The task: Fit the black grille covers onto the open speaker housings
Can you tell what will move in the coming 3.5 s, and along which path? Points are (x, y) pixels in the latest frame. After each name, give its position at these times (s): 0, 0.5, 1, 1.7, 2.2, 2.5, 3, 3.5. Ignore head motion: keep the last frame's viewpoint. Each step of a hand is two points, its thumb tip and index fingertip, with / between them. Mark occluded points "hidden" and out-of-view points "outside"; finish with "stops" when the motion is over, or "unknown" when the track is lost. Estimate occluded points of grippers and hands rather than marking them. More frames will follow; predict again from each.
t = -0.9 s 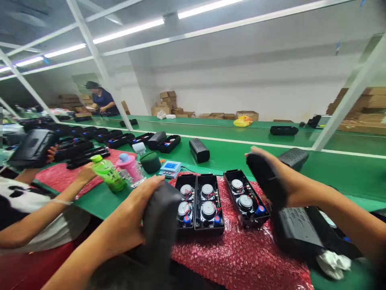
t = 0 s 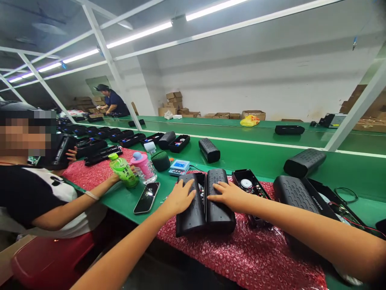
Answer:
left hand: (194, 191)/(194, 180) (203, 199)/(194, 179) (203, 197)/(196, 177) (205, 197)/(198, 178) (204, 200)/(199, 179) stops
right hand: (221, 202)/(208, 198) (204, 194)/(215, 176) (206, 192)/(215, 176) stops

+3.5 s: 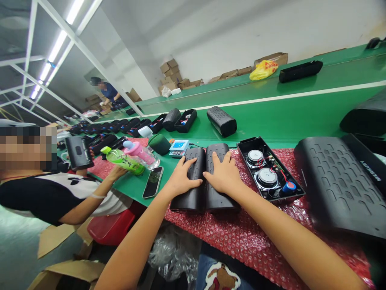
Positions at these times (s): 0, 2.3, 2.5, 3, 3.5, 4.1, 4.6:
black speaker grille cover: (189, 180) hidden (156, 179) (190, 179) (189, 180) (190, 179) (193, 180)

